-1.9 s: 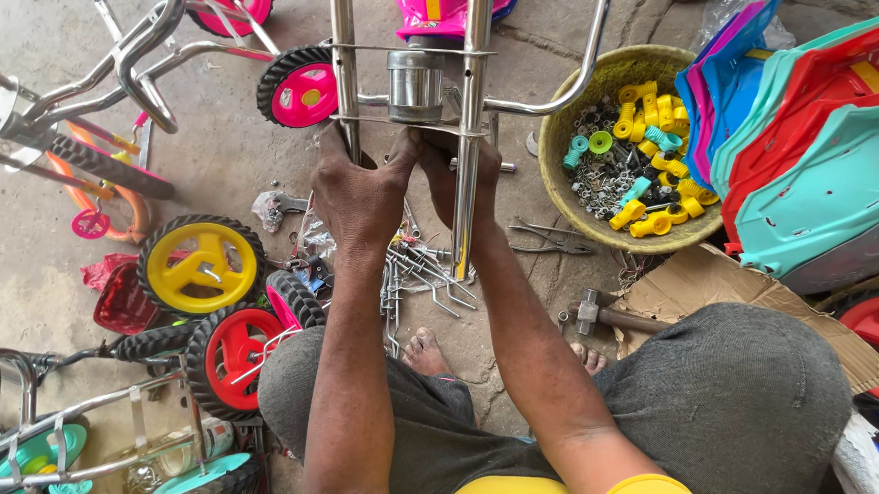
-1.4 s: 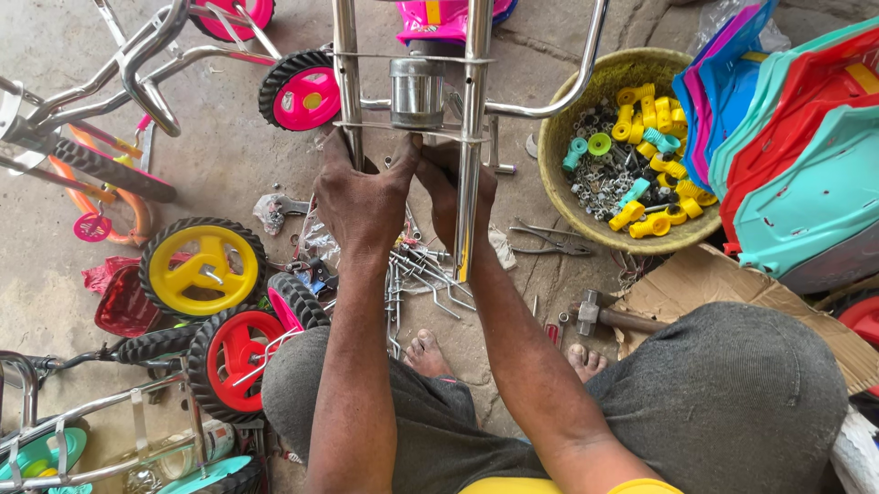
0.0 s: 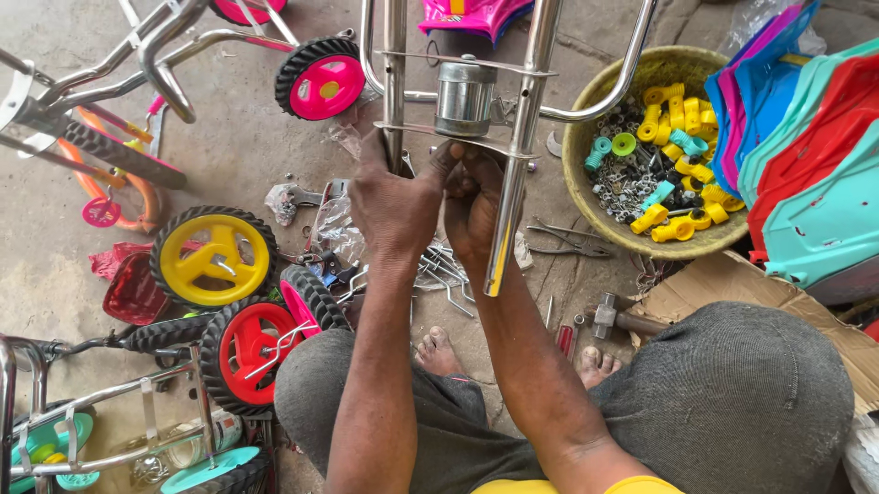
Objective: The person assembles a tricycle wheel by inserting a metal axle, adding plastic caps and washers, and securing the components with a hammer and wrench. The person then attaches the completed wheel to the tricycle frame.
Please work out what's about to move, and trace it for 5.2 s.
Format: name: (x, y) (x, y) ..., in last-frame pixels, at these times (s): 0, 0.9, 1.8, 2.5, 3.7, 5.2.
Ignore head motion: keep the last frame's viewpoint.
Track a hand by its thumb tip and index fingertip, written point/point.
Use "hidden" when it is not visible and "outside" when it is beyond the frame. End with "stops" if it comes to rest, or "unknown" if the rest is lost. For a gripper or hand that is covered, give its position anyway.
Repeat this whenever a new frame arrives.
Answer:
chrome tricycle frame: (467, 85) (465, 76) (457, 115) (520, 157) (478, 140) (452, 122)
left hand: (458, 143)/(407, 140) (425, 168)/(432, 179) (355, 63)/(366, 51) (550, 53)/(530, 80) (457, 222)/(439, 201) (221, 357)/(188, 366)
right hand: (473, 153)/(477, 156) (519, 152)/(523, 158) (874, 110)/outside (569, 224)/(558, 215) (511, 193)/(524, 186) (455, 266)/(457, 249)

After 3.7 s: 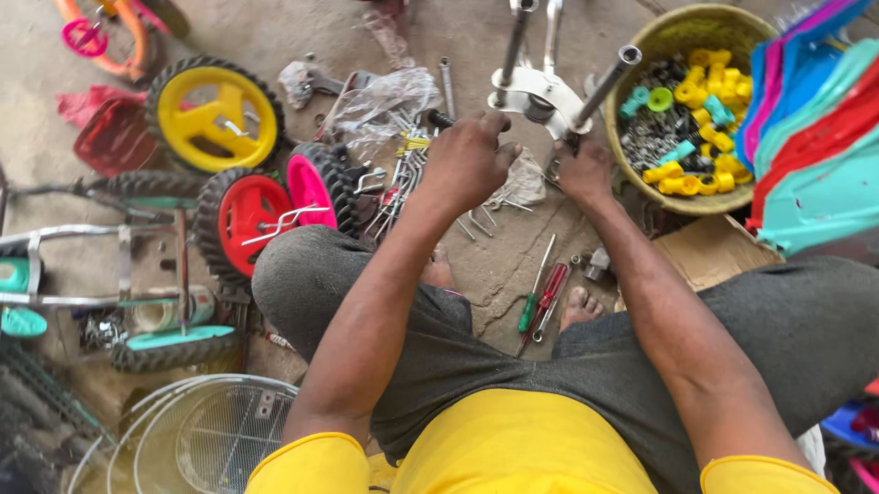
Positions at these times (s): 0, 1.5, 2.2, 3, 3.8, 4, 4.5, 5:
chrome tricycle frame: (545, 75) (529, 48) stops
red wheel with black tyre and crank axle: (247, 225) (240, 247) (185, 317) (499, 251) (581, 273) (581, 270) (566, 276) (539, 252)
left hand: (518, 150)/(502, 124) (216, 241)/(178, 242) (201, 281)/(148, 292) (511, 250)/(466, 230) (549, 243)/(567, 244) (553, 248)/(566, 249) (547, 236)/(557, 228) (523, 223)/(538, 230)
right hand: (556, 144)/(569, 140) (482, 203)/(485, 188) (486, 207)/(488, 192) (517, 267)/(525, 256) (606, 299)/(612, 294) (607, 293)/(613, 285) (648, 238)/(660, 224) (645, 228)/(645, 220)

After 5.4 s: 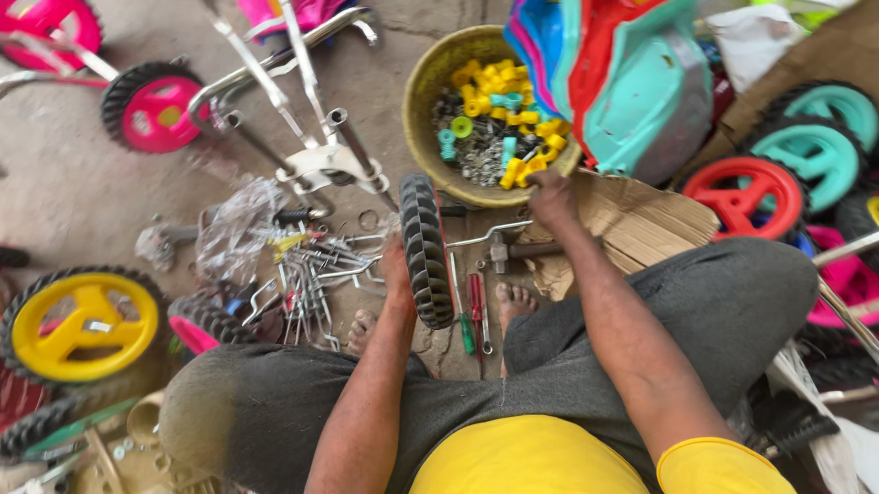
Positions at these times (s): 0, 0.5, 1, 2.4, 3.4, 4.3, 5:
red wheel with black tyre and crank axle: (426, 251) (437, 273) (393, 296) (456, 235) (479, 243) (467, 246) (633, 95)
lime green plastic cap: (461, 126) (461, 126) (461, 126) (616, 181) (595, 203) (525, 222) (752, 117)
left hand: (408, 235)/(421, 234) (411, 248)/(417, 244) (359, 283)/(365, 277) (428, 227)/(430, 217) (459, 230)/(469, 222) (458, 231)/(474, 224) (640, 121)/(663, 129)
right hand: (535, 190)/(530, 179) (546, 151)/(546, 145) (465, 168)/(468, 155) (636, 172)/(638, 161) (622, 185)/(601, 186) (527, 226)/(524, 214) (782, 163)/(768, 158)

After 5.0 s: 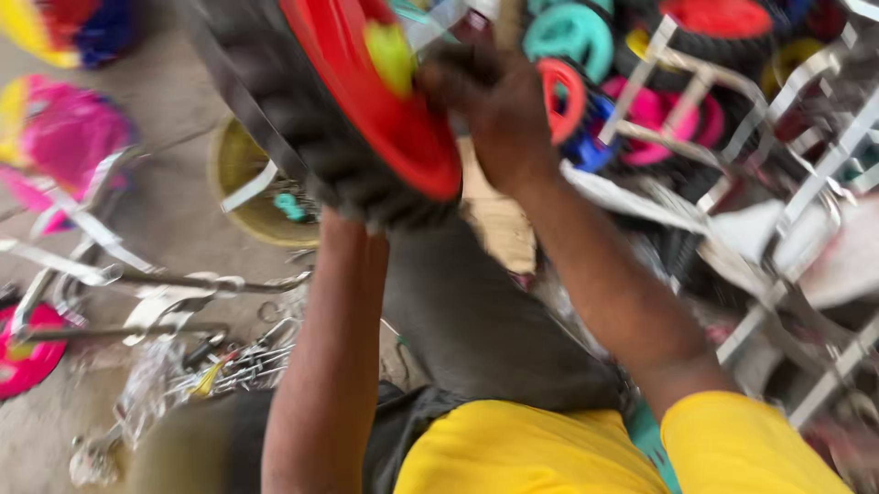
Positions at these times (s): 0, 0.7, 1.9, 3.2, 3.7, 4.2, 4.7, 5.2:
red wheel with black tyre and crank axle: (336, 82) (496, 136) (258, 242) (408, 341) (407, 359) (405, 372) (408, 368) (417, 373)
lime green plastic cap: (390, 58) (533, 135) (309, 235) hidden hidden hidden hidden hidden
lime green plastic cap: hidden hidden (571, 121) (274, 337) (337, 362) (338, 378) (346, 364) (374, 354)
left hand: (359, 98)/(384, 91) (510, 128)/(527, 128) (235, 223)/(277, 209) (379, 303)/(402, 299) (384, 324)/(409, 320) (380, 361)/(393, 339) (343, 367)/(377, 341) (364, 358)/(391, 354)
right hand: (437, 78)/(435, 76) (495, 254)/(499, 238) (564, 126)/(566, 122) (261, 332)/(264, 338) (341, 346)/(340, 340) (334, 382)/(334, 377) (344, 370)/(343, 364) (337, 335)/(331, 319)

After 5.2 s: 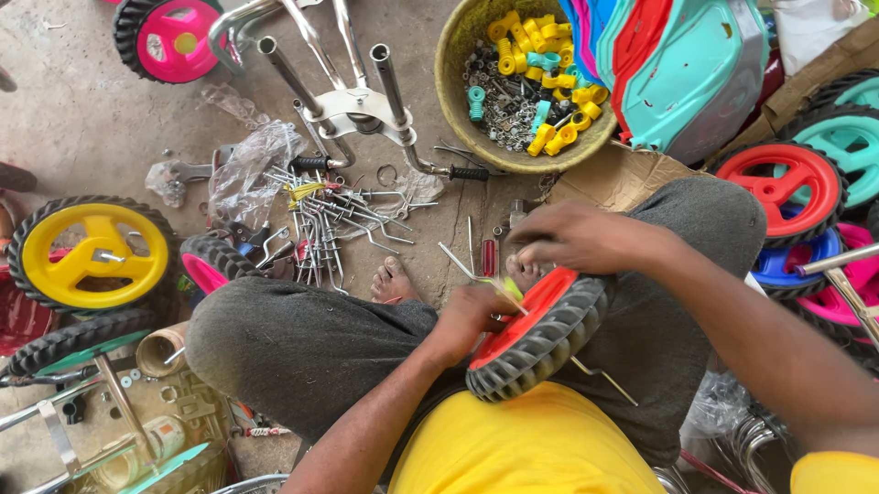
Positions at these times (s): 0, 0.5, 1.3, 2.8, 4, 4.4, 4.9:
red wheel with black tyre and crank axle: (537, 333) (522, 320) (362, 98) (460, 40) (466, 74) (459, 99) (451, 129)
lime green plastic cap: hidden (548, 337) (425, 85) hidden hidden hidden (488, 140)
lime green plastic cap: (511, 290) hidden hidden hidden (427, 87) (430, 108) hidden
left hand: (507, 287)/(519, 299) (521, 278)/(550, 285) (340, 60)/(362, 49) outside/(426, 17) (419, 26)/(440, 54) (413, 59)/(431, 83) (414, 91)/(433, 107)
right hand: (527, 256)/(518, 237) (582, 257)/(579, 236) (445, 103)/(441, 56) (539, 113)/(546, 106) (546, 130)/(545, 116) (584, 92)/(586, 79) (655, 98)/(650, 85)

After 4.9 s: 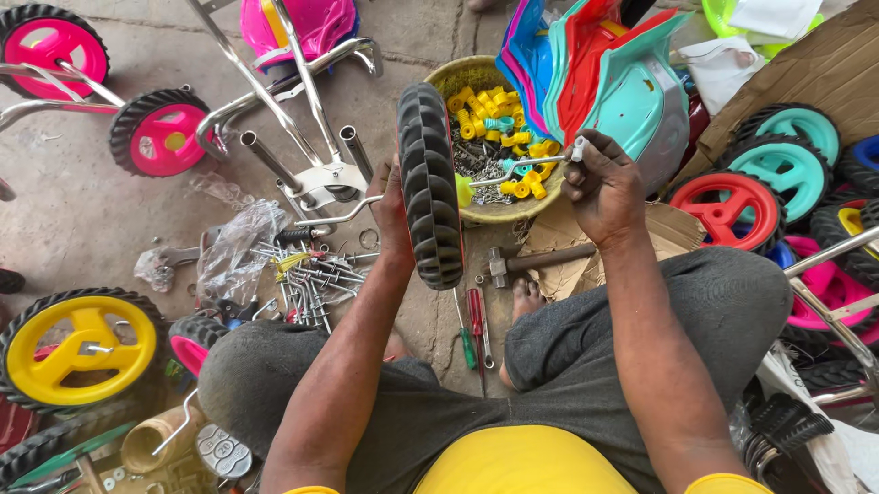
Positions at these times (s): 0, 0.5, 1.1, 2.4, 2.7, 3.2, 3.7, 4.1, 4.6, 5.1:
red wheel with black tyre and crank axle: (430, 185) (428, 192) (426, 192) (426, 199) (431, 204) (425, 203) (432, 204) (444, 219) (458, 241) (529, 278)
lime green plastic cap: (463, 191) (461, 194) (462, 190) (454, 197) (461, 203) (455, 199) (459, 202) (473, 220) (494, 247) hidden
small metal washers: (578, 148) (576, 147) hidden (555, 161) (565, 165) (583, 172) (600, 179) (638, 170) (597, 205) hidden
left hand: (396, 157)/(413, 169) (394, 163)/(414, 163) (390, 181)/(421, 180) (389, 179)/(407, 178) (396, 187)/(418, 189) (406, 195)/(426, 190) (398, 185)/(417, 183) (405, 188)/(438, 196) (433, 236)/(457, 236) (496, 275)/(506, 267)
right hand: (593, 144)/(587, 135) (585, 145)/(581, 137) (471, 196)/(462, 176) (565, 163)/(557, 151) (539, 173)/(534, 171) (473, 204)/(474, 201) (610, 167)/(609, 166) (649, 166)/(639, 169) (609, 198)/(602, 193) (738, 109)/(721, 119)

